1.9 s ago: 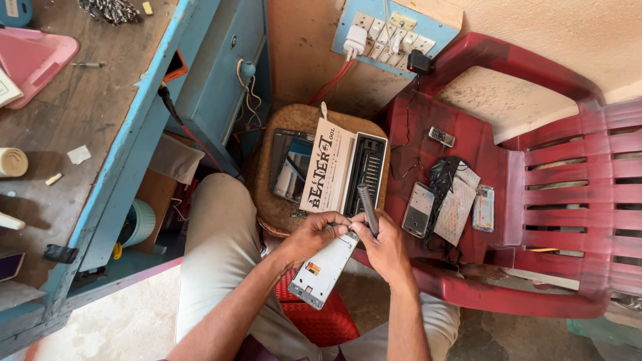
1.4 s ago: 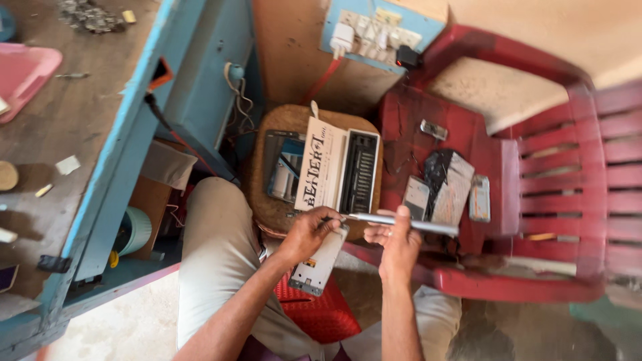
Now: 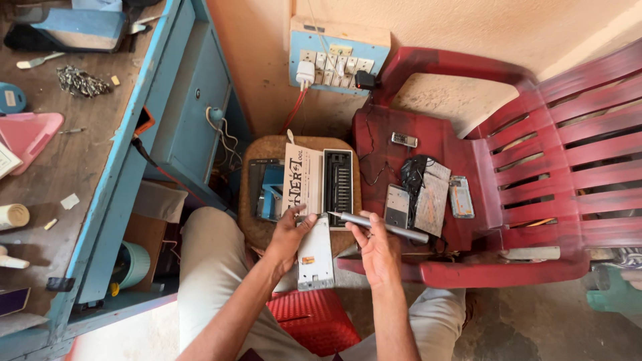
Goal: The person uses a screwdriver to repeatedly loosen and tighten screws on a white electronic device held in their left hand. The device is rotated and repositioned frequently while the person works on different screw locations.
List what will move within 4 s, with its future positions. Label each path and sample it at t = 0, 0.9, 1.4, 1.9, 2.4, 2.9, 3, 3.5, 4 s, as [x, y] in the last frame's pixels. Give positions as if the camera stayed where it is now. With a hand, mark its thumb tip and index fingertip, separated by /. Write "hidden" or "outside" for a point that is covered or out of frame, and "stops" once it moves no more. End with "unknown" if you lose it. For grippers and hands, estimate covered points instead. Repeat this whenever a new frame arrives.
white phone frame: [314, 252] [321, 233] [319, 234] [318, 235] [315, 236] stops
grey pen-shaped electric screwdriver: [379, 226] [371, 241] [364, 239] [360, 240] stops
left hand: [314, 215]/[308, 206] [323, 214]/[332, 206] [324, 214]/[333, 207] [324, 215]/[333, 209] [322, 217]/[330, 208] stops
right hand: [375, 217]/[366, 215] [353, 233]/[356, 222] [348, 230]/[352, 219] [343, 231]/[347, 221] stops

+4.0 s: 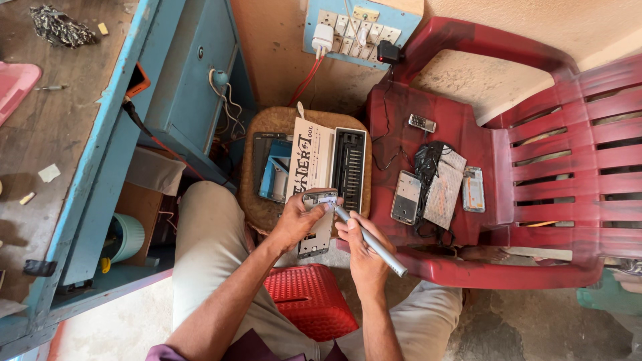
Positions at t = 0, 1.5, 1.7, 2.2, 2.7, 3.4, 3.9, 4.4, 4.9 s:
white phone frame: [317, 224] [323, 247] [324, 251] [326, 248] [324, 251] [308, 216] stops
grey pen-shaped electric screwdriver: [367, 237] [396, 230] [399, 231] [402, 237] [370, 234] [363, 198] [361, 204] [392, 208] [375, 214]
left hand: [327, 206]/[335, 195] [343, 223]/[347, 222] [345, 227]/[350, 227] [341, 216]/[347, 221] [345, 224]/[350, 225] [310, 177]/[317, 186] stops
right hand: [352, 222]/[351, 214] [393, 215]/[380, 220] [401, 215]/[385, 222] [393, 221]/[385, 228] [353, 222]/[352, 219] [357, 197]/[358, 194] [358, 204]/[360, 201] [379, 204]/[379, 198] [363, 210]/[363, 203]

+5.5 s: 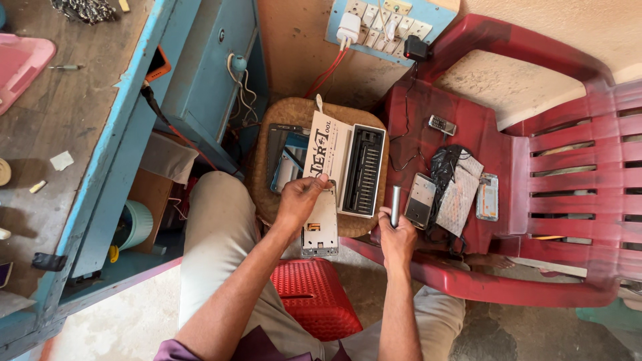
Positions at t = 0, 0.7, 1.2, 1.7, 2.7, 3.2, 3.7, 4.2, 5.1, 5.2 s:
white phone frame: [320, 218] [320, 218] [321, 218] [321, 218] [333, 227] [330, 241] [330, 245] [333, 241] [327, 224] [327, 224]
grey pen-shaped electric screwdriver: [394, 221] [391, 220] [396, 201] [385, 173] [380, 206] [359, 224] [358, 226] [411, 233] [384, 224] [384, 224]
left hand: [325, 177]/[331, 188] [325, 177]/[332, 188] [326, 179]/[332, 189] [327, 177]/[333, 189] [343, 196]/[346, 196] [346, 207]/[351, 210] [341, 211]/[347, 211] [342, 204]/[350, 208] [328, 187]/[335, 194] [328, 188]/[334, 194]
right hand: [382, 213]/[381, 208] [378, 213]/[376, 211] [384, 194]/[383, 191] [377, 169]/[380, 168] [366, 199]/[366, 200] [351, 215]/[360, 215] [345, 215]/[352, 212] [406, 211]/[390, 218] [381, 215]/[377, 210] [378, 216]/[376, 209]

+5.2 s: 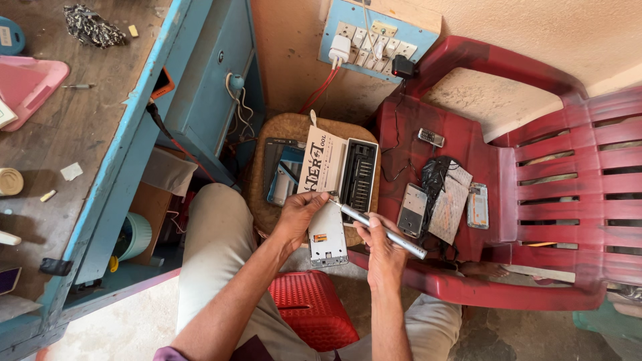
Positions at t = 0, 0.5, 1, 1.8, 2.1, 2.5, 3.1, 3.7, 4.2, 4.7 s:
grey pen-shaped electric screwdriver: [379, 229] [376, 229] [380, 228] [373, 232] [373, 232] [371, 233] [367, 236] [367, 238] [366, 238] [363, 240]
left hand: [325, 195]/[331, 201] [327, 195]/[333, 200] [331, 201]/[335, 195] [331, 205]/[331, 179] [331, 205]/[331, 180] [330, 205]/[332, 181] [326, 205]/[328, 180] stops
right hand: [373, 221]/[371, 215] [369, 222]/[368, 214] [378, 220]/[373, 213] [360, 222]/[361, 212] [360, 223]/[362, 213] [359, 224]/[360, 213] [355, 223]/[354, 215] [355, 224]/[354, 216] [354, 226]/[353, 217] [351, 227]/[351, 219]

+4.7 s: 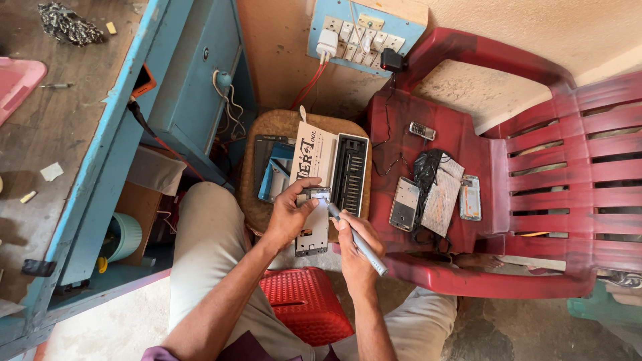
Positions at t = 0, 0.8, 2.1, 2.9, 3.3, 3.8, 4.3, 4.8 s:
grey pen-shaped electric screwdriver: [355, 236] [357, 235] [348, 238] stops
right hand: [343, 223]/[343, 215] [344, 222]/[343, 215] [335, 223]/[338, 215] stops

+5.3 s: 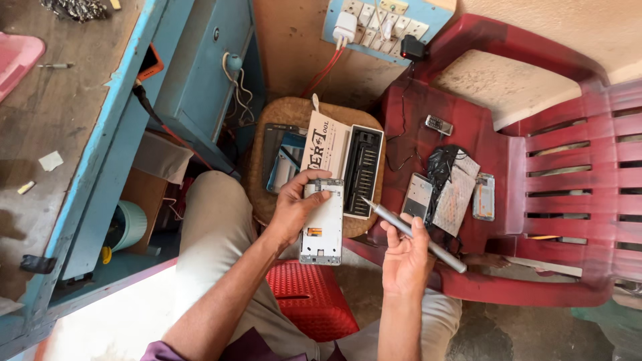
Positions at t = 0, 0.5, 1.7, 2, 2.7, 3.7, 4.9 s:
grey pen-shaped electric screwdriver: [413, 234] [410, 233] [379, 238] [371, 238] [366, 238] [372, 227] [366, 232]
right hand: [420, 223]/[407, 218] [413, 220]/[401, 218] [361, 224]/[365, 211] [356, 223]/[358, 211] [352, 221]/[352, 210] [355, 208]/[354, 200] [351, 214]/[350, 206]

